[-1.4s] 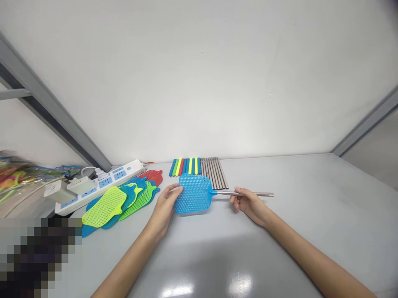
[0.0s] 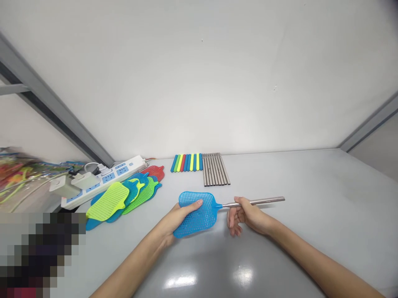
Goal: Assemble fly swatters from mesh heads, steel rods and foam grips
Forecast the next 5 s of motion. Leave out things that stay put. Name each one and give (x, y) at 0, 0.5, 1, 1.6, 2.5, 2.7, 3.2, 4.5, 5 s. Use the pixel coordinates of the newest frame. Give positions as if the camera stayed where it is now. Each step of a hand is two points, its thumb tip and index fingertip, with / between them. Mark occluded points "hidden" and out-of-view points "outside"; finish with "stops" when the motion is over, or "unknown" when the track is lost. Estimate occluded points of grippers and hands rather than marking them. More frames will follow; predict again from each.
blue mesh swatter head: (197, 214) (197, 212) (200, 209) (198, 205) (198, 207) (198, 208) (198, 213) stops
steel rod: (252, 202) (252, 201) (250, 195) (242, 187) (239, 192) stops
left hand: (203, 199)/(205, 202) (203, 199)/(207, 199) (201, 197)/(206, 197) (198, 194)/(203, 190) (199, 193)/(202, 194) (199, 193)/(202, 195) stops
right hand: (234, 198)/(231, 227) (233, 195)/(231, 224) (232, 190)/(234, 209) (258, 173)/(257, 181) (262, 174)/(266, 186) (258, 175)/(265, 188) (256, 178)/(263, 189) stops

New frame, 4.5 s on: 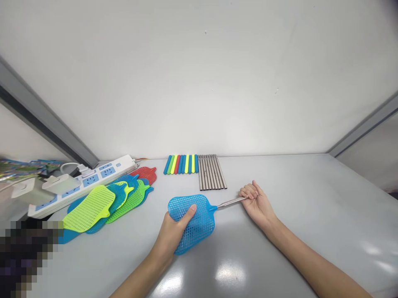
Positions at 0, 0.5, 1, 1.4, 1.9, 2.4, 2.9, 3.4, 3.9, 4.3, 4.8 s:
left hand: (197, 205)/(197, 204) (198, 205)/(198, 204) (197, 204)/(198, 204) (197, 202)/(198, 202) (197, 202)/(197, 201) (197, 202)/(198, 201) (191, 200)/(193, 202) (189, 202)/(187, 201) (188, 202)/(181, 199) (187, 202)/(181, 197) (188, 200)/(188, 202)

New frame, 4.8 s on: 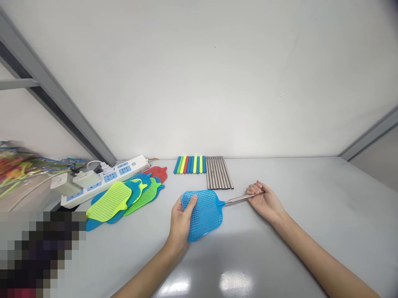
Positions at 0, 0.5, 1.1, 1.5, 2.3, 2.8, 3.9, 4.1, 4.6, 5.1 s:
blue mesh swatter head: (203, 214) (204, 213) (203, 212) (203, 205) (201, 202) (201, 200) (202, 199) (200, 202) (200, 209) (209, 210)
steel rod: (244, 197) (245, 197) (246, 197) (247, 195) (244, 194) (245, 193) (245, 194) (243, 196) (243, 200) (257, 194)
blue foam grip: (177, 165) (177, 165) (177, 165) (177, 165) (178, 163) (175, 161) (202, 214) (202, 212) (204, 219) (208, 221)
left hand: (197, 197)/(197, 198) (189, 193)/(194, 187) (190, 192)/(198, 200) (181, 184)/(185, 187) (174, 173)/(179, 168) (168, 167)/(174, 163) (193, 192)/(196, 202) (190, 196)/(195, 205) (191, 202)/(195, 211) (198, 200)/(202, 212)
right hand: (257, 181)/(264, 188) (259, 181)/(265, 187) (259, 181)/(266, 187) (260, 182)/(266, 187) (261, 182)/(267, 187) (261, 181)/(266, 187) (262, 182)/(266, 187) (260, 183)/(265, 188) (259, 184)/(264, 192) (251, 184)/(246, 186)

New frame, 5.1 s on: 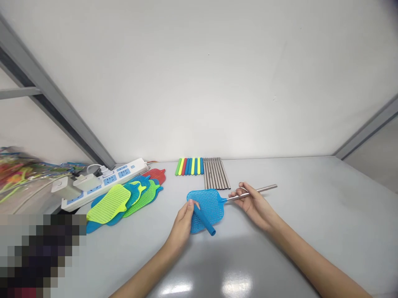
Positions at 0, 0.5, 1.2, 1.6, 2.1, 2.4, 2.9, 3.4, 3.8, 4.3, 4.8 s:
blue mesh swatter head: (206, 209) (301, 255) (303, 228) (295, 192) (294, 195) (295, 197) (298, 196) (289, 185) (291, 187) (285, 186) (285, 190)
steel rod: (251, 193) (256, 192) (259, 186) (253, 183) (243, 194) (244, 195) (247, 191) (248, 193) (248, 193) stops
blue foam grip: (204, 219) (198, 208) (197, 197) (196, 197) (199, 196) (200, 197) (206, 192) (217, 199) stops
left hand: (195, 200)/(200, 212) (184, 196)/(191, 203) (185, 195)/(188, 199) (185, 196)/(187, 198) (187, 196)/(189, 199) (188, 196)/(190, 197) (193, 199)/(194, 187) (201, 205)/(204, 197) (200, 202)/(202, 201) (201, 204)/(201, 200) (198, 202)/(198, 200)
right hand: (246, 183)/(242, 186) (251, 182)/(246, 178) (253, 182)/(251, 172) (251, 181)/(245, 178) (239, 193)/(232, 193) (239, 194)/(232, 193) (244, 189)/(238, 189) (247, 188)/(241, 194) (243, 190)/(238, 189) (240, 189)/(235, 189) (239, 189)/(227, 192)

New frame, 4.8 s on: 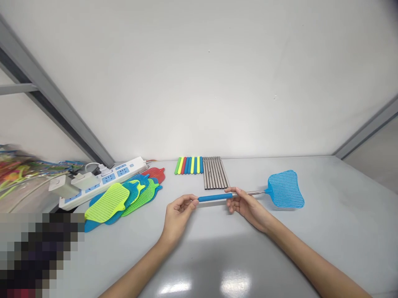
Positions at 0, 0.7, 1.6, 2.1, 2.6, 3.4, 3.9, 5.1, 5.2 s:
blue mesh swatter head: (285, 190) (269, 164) (271, 177) (284, 181) (255, 149) (228, 152) (228, 156) stops
steel rod: (245, 194) (245, 194) (246, 201) (244, 198) (221, 192) (211, 198) stops
blue foam grip: (215, 197) (228, 219) (228, 219) (222, 209) (205, 212) (205, 217) (205, 215) stops
left hand: (198, 201)/(198, 200) (217, 237)/(230, 222) (220, 238)/(234, 234) (210, 220)/(217, 210) (207, 216)/(207, 226) (204, 221)/(205, 236) (203, 214)/(204, 233) (204, 212)/(206, 228) (203, 210)/(205, 229)
right hand: (239, 189)/(227, 192) (239, 189)/(222, 192) (252, 178)/(254, 182) (258, 177)/(259, 185) (231, 156)/(231, 169) (210, 166)/(217, 179) (210, 170)/(217, 183) (211, 168)/(217, 181) (212, 167)/(217, 181)

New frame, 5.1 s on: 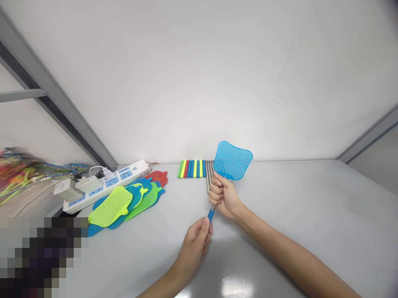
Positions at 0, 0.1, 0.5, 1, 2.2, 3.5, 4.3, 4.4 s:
blue mesh swatter head: (233, 161) (234, 162) (230, 166) (232, 165) (225, 170) (236, 168) (248, 175) (247, 178)
steel rod: (215, 204) (215, 205) (215, 210) stops
blue foam grip: (210, 218) (210, 218) (209, 229) (209, 228) (202, 251) (209, 217) (206, 216) (206, 217)
left hand: (208, 217)/(210, 234) (207, 216)/(209, 235) (207, 218)/(209, 242) (206, 218)/(207, 242) (209, 217)/(215, 226) (213, 221)/(208, 233) (208, 222)/(207, 229) (207, 223)/(206, 229)
right hand: (216, 173)/(221, 186) (216, 172)/(221, 186) (215, 176)/(220, 190) (217, 176)/(221, 191) (209, 184)/(210, 193) (216, 178)/(223, 191) (223, 180)/(226, 194) (223, 181)/(226, 195)

